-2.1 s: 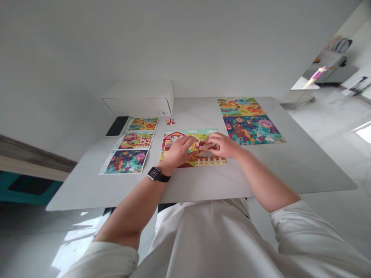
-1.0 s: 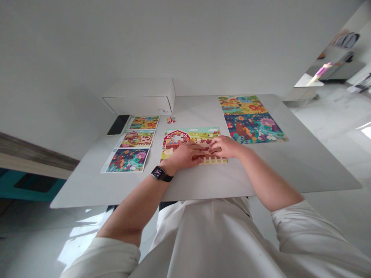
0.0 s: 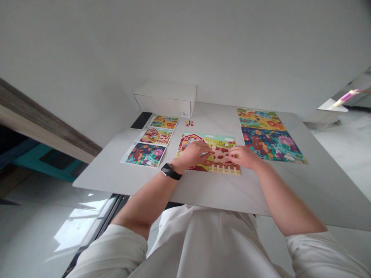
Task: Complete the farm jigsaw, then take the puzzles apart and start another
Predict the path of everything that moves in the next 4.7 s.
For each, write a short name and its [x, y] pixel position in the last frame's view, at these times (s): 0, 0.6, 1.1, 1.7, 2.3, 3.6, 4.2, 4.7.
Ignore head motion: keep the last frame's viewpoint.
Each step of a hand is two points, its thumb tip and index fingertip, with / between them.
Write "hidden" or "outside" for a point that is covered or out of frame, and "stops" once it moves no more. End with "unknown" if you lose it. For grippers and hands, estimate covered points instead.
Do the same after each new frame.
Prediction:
red barn puzzle piece: [190, 124] [190, 124] [189, 124] [198, 127] [211, 144] [205, 141] [192, 130] [190, 141]
left hand: [211, 154]/[211, 156] [187, 135]/[189, 128] [177, 128]/[174, 121] [185, 130]/[186, 128] unknown
right hand: [226, 157]/[229, 163] [204, 130]/[203, 128] [191, 127]/[192, 124] [200, 127]/[206, 127] [214, 148]/[218, 147] [214, 146]/[214, 142] [198, 137]/[195, 131] [198, 144]/[195, 142]

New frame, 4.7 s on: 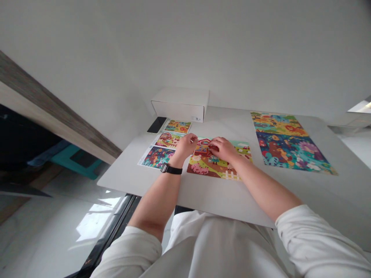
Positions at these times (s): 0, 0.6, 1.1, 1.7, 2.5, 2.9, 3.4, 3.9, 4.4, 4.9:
farm jigsaw puzzle: [219, 159] [219, 159] [219, 159] [219, 159] [219, 159] [219, 159] [219, 159] [219, 159] [221, 156] [227, 139]
left hand: [196, 140]/[197, 140] [199, 148]/[203, 146] [200, 148]/[203, 146] [200, 148]/[203, 146] [216, 157]/[213, 144] [217, 156]/[217, 146] [204, 168]/[209, 158] [194, 171]/[195, 159] [196, 169]/[196, 158] [205, 149]/[205, 142]
right hand: [211, 149]/[208, 146] [209, 150]/[206, 148] [210, 149]/[207, 148] [211, 150]/[207, 148] [229, 145]/[229, 136] [226, 167]/[226, 154] [235, 173]/[235, 159] [235, 184]/[230, 169] [244, 178]/[239, 165] [248, 154]/[242, 148]

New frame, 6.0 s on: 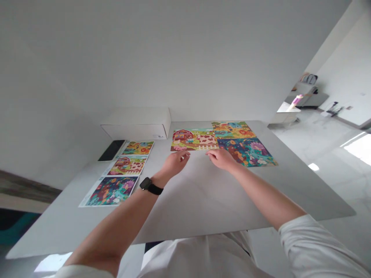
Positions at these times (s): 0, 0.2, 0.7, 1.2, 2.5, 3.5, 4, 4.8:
farm jigsaw puzzle: [194, 140] [194, 140] [194, 140] [194, 140] [196, 140] [192, 169] [195, 179] [195, 177]
left hand: [187, 156]/[189, 156] [195, 170]/[191, 177] [195, 178]/[190, 185] [189, 178]/[192, 181] [188, 136]/[187, 133] [185, 160]/[181, 151] [185, 161]/[183, 157] [182, 151]/[182, 154]
right hand: [209, 155]/[205, 156] [205, 170]/[206, 175] [204, 178]/[212, 184] [203, 177]/[208, 184] [210, 137]/[209, 135] [203, 159]/[204, 149] [207, 162]/[206, 155] [208, 152]/[208, 152]

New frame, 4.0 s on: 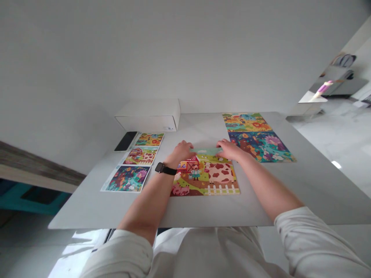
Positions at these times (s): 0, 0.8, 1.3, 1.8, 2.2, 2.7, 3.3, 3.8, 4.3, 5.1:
green field and sky puzzle section: hidden [221, 148] [221, 149] [214, 153] [214, 153] [210, 152] [214, 155] hidden hidden hidden
left hand: [195, 154]/[192, 149] [192, 143]/[192, 146] [193, 141]/[191, 145] [199, 146]/[197, 150] [198, 148]/[197, 151] [196, 147]/[201, 146] [179, 155]/[177, 151] [182, 146]/[181, 142] [176, 163]/[175, 157] [180, 173]/[178, 162]
right hand: [217, 156]/[216, 149] [218, 145]/[218, 145] [218, 145]/[218, 145] [210, 148]/[206, 149] [210, 151]/[210, 152] [210, 149]/[209, 149] [213, 147]/[211, 147] [210, 152]/[208, 151] [209, 153]/[206, 152] [225, 158]/[224, 156]

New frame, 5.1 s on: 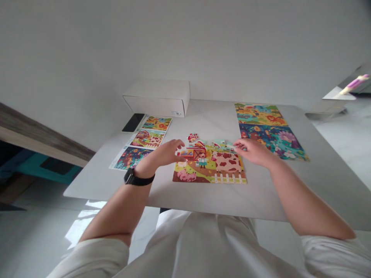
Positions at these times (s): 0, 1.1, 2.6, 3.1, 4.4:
left hand: [185, 159]/[185, 148] [197, 179]/[202, 169] [191, 180]/[200, 175] [189, 176]/[198, 170] [204, 163]/[209, 157]
right hand: [234, 150]/[232, 147] [235, 140]/[235, 138] [240, 164]/[238, 158] [240, 182]/[235, 173] [236, 169]/[232, 159]

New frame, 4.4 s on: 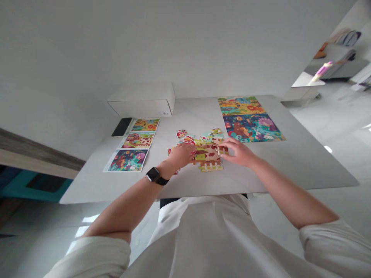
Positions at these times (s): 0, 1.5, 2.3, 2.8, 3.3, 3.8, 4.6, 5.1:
farm jigsaw puzzle: [201, 153] [201, 150] [198, 149] [200, 149] [200, 148] [199, 148] stops
brown and pink corner puzzle piece: hidden hidden [173, 172] [173, 172] [173, 172] [170, 162] [173, 154] hidden
left hand: [193, 155]/[198, 149] [195, 150]/[198, 145] [172, 155]/[171, 149] [174, 149]/[173, 141] [173, 159]/[172, 151] [172, 167]/[175, 156] [166, 156]/[177, 152] [184, 152]/[179, 143]
right hand: [222, 155]/[217, 147] [218, 149]/[212, 146] [186, 165]/[180, 162] [185, 166]/[180, 162] [186, 166]/[182, 161] [186, 159]/[182, 158] [191, 139]/[189, 137] [194, 132]/[192, 131]

